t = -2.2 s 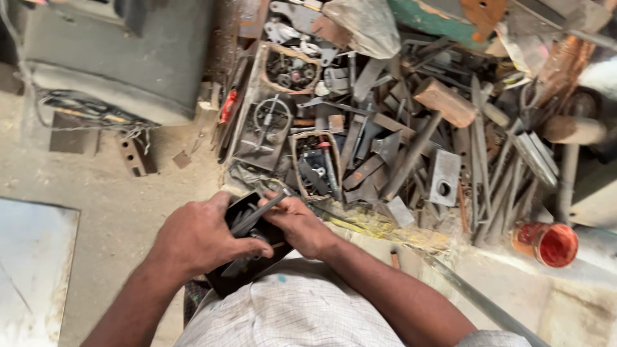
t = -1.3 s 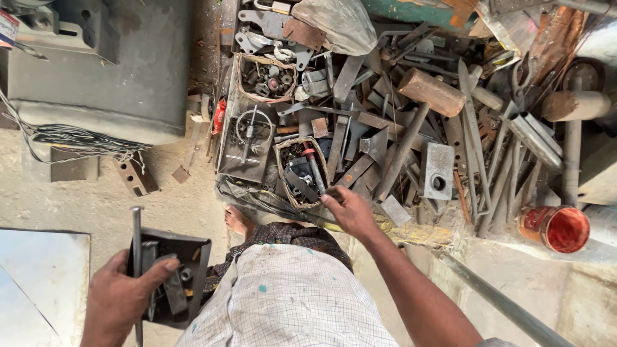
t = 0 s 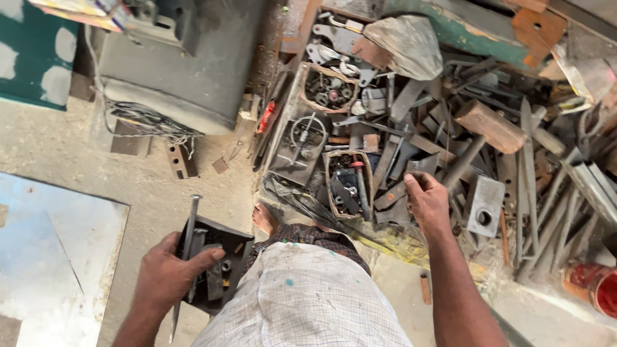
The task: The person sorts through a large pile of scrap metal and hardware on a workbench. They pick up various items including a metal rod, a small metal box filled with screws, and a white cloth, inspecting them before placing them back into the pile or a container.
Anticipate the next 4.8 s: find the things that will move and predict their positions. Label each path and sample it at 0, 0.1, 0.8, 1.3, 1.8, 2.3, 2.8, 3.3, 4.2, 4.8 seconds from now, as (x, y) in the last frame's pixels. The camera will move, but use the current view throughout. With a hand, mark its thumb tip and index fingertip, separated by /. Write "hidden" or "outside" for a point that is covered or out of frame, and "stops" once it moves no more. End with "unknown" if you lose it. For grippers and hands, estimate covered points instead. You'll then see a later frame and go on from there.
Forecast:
black metal tray of small hardware: (217, 265) (214, 266) (185, 276) (166, 283) (165, 291) (162, 297) (172, 283) stops
long steel rod with a flat head: (185, 258) (184, 260) (156, 259) (134, 270) (133, 280) (128, 287) (140, 270) stops
dirty white cloth bag: (407, 45) (407, 45) (407, 45) (407, 45) (395, 39) (395, 43) (340, 56) (345, 61) (328, 62) (328, 62)
rusty brown metal plate: (372, 53) (372, 53) (372, 53) (372, 53) (372, 53) (372, 53) (372, 53) (372, 53) (372, 33) (378, 51)
left hand: (219, 253)/(196, 252) (218, 255)/(194, 255) (188, 262)/(166, 263) (164, 278)/(143, 279) (161, 290)/(139, 291) (163, 295)/(141, 294) (168, 282)/(146, 277) (170, 283)/(150, 278) (173, 282)/(151, 281) (175, 281)/(153, 277)
right hand: (407, 177)/(405, 178) (403, 178)/(401, 180) (353, 127)/(358, 125) (345, 85)/(353, 80) (360, 66)/(375, 44) (399, 63)/(411, 42) (324, 85)/(326, 73) (326, 93)/(339, 79) (365, 49)/(371, 50) (356, 81)/(365, 47)

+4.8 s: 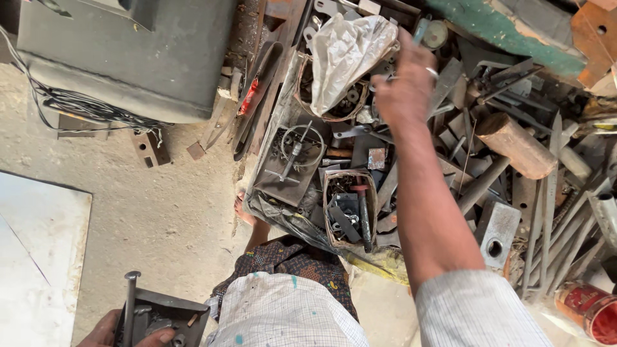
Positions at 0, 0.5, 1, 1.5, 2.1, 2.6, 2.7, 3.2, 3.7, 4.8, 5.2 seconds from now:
black metal tray of small hardware: (166, 321) (170, 324) (173, 326) (171, 329) (172, 333) (173, 329) (175, 329) (173, 330) (173, 331) (177, 328) (179, 328)
long steel rod with a flat head: (129, 311) (134, 316) (136, 316) (134, 321) (134, 325) (136, 323) (139, 322) (137, 321) (137, 322) (142, 319) (143, 318)
dirty white cloth bag: (347, 56) (413, 21) (444, 29) (425, 29) (424, 22) (433, 20) (434, 21) (436, 25) (435, 28) (381, 42) (382, 54)
rusty brown metal plate: (416, 45) (422, 76) stops
left hand: (166, 322)/(140, 313) (169, 325)/(147, 318) (171, 329)/(143, 319) (172, 330)/(145, 322) (173, 334)/(146, 327) (175, 331)/(148, 325) (176, 332)/(149, 326) (176, 330)/(149, 326) (176, 331)/(148, 326) (178, 332)/(151, 325) (179, 330)/(153, 325)
right hand: (381, 83)/(399, 38) outside/(450, 1) (509, 6)/outside (424, 40)/(443, 31) (382, 52)/(403, 38) (398, 50)/(400, 44) (398, 52)/(398, 40) (408, 54)/(407, 48) (396, 57)/(412, 50) (367, 70)/(370, 77) (380, 98)/(369, 78)

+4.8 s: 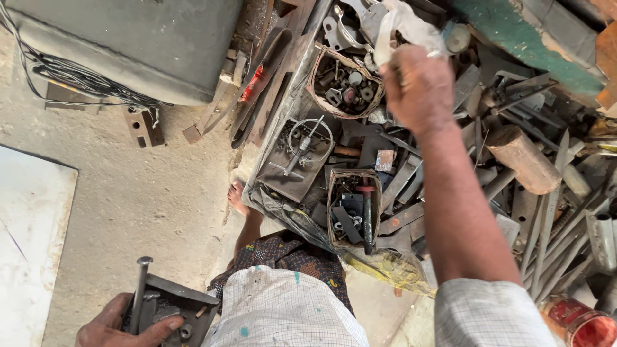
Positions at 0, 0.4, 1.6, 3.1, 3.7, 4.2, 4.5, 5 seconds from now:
dirty white cloth bag: (410, 34) (408, 47) (414, 40) hidden (400, 27) (425, 18) stops
right hand: (390, 62)/(394, 69) (399, 92)/(391, 70) (404, 59)/(446, 8) unknown

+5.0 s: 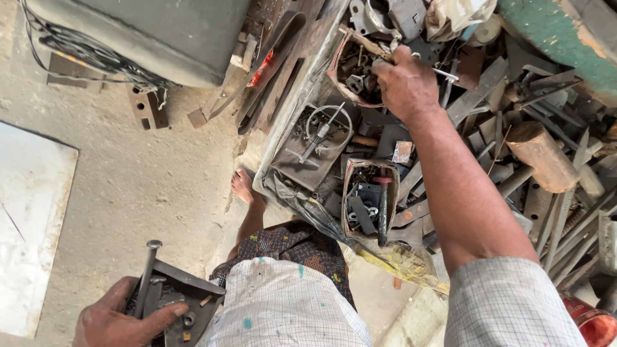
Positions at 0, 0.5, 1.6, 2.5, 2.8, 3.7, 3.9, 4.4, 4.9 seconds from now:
black metal tray of small hardware: (180, 303) (184, 303) (183, 310) (186, 309) (185, 310) (191, 306) (191, 307) (190, 310) (195, 308)
long steel rod with a flat head: (143, 291) (150, 294) (151, 304) (153, 306) (154, 306) (159, 300) (158, 300) (157, 302) (162, 298)
left hand: (181, 310)/(153, 299) (185, 306)/(157, 295) (190, 307)/(158, 305) (192, 308)/(160, 306) (192, 306)/(161, 308) (198, 304)/(165, 301) (198, 305)/(163, 301) (198, 308)/(162, 300) (204, 308)/(170, 293)
right hand: (385, 81)/(376, 71) (396, 71)/(397, 64) (323, 121)/(323, 111) (314, 123)/(334, 114) (316, 126)/(329, 118) (357, 176)/(352, 163) (362, 174)/(358, 169) (356, 136)/(359, 133) (376, 208)/(392, 193)

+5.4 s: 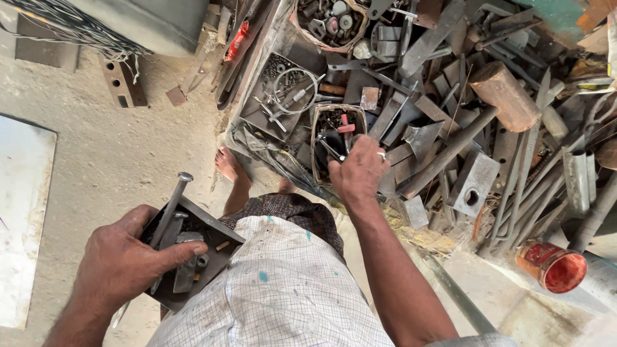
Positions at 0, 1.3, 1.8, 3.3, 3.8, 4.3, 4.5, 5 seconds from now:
bunch of metal parts with a red-headed tool: (343, 143) (396, 149) (388, 146) (334, 151) (327, 150) stops
small dark bolt: hidden hidden hidden hidden hidden hidden (353, 115) (319, 104)
left hand: (203, 247)/(163, 238) (211, 247)/(170, 235) (213, 247)/(170, 234) (209, 246)/(173, 238) (207, 246)/(164, 244) (202, 249)/(166, 246) (199, 249)/(160, 248) (197, 250)/(155, 252)
right hand: (332, 165)/(355, 144) (386, 153)/(388, 142) (370, 159)/(377, 143) (331, 154)/(350, 158) (325, 119)/(332, 119) (337, 116)/(334, 115) (363, 116)/(362, 111) (327, 103)/(326, 98)

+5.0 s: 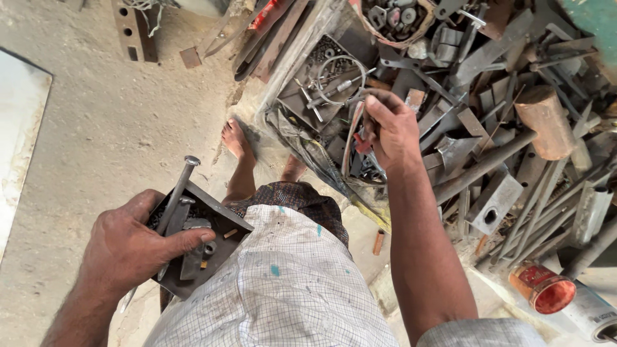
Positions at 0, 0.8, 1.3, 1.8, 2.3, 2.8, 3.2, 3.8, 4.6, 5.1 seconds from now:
black metal tray of small hardware: (199, 237) (200, 237) (198, 236) (199, 239) (200, 238) (195, 238) (193, 237) (197, 239) (196, 242) (185, 242)
long steel rod with a flat head: (162, 226) (164, 223) (162, 223) (163, 226) (163, 225) (158, 226) (155, 224) (159, 225) (160, 230) (146, 231)
bunch of metal parts with a red-headed tool: (367, 152) (371, 143) (375, 136) (368, 155) (376, 150) (387, 151) (407, 137) (441, 137) (446, 106) hidden
left hand: (212, 234)/(165, 229) (210, 235)/(166, 226) (208, 235)/(165, 225) (209, 236)/(167, 226) (206, 237)/(170, 225) (207, 234)/(165, 228) (203, 235)/(162, 227) (208, 236)/(165, 228) (208, 237)/(164, 231) (195, 237)/(157, 226)
right hand: (369, 99)/(367, 93) (354, 167)/(385, 129) (355, 144)/(360, 118) (357, 174)/(359, 130) (360, 167)/(363, 142) (371, 160)/(383, 143) (393, 151)/(397, 133) (426, 148)/(437, 130) (435, 119)/(441, 102) (401, 9)/(406, 15)

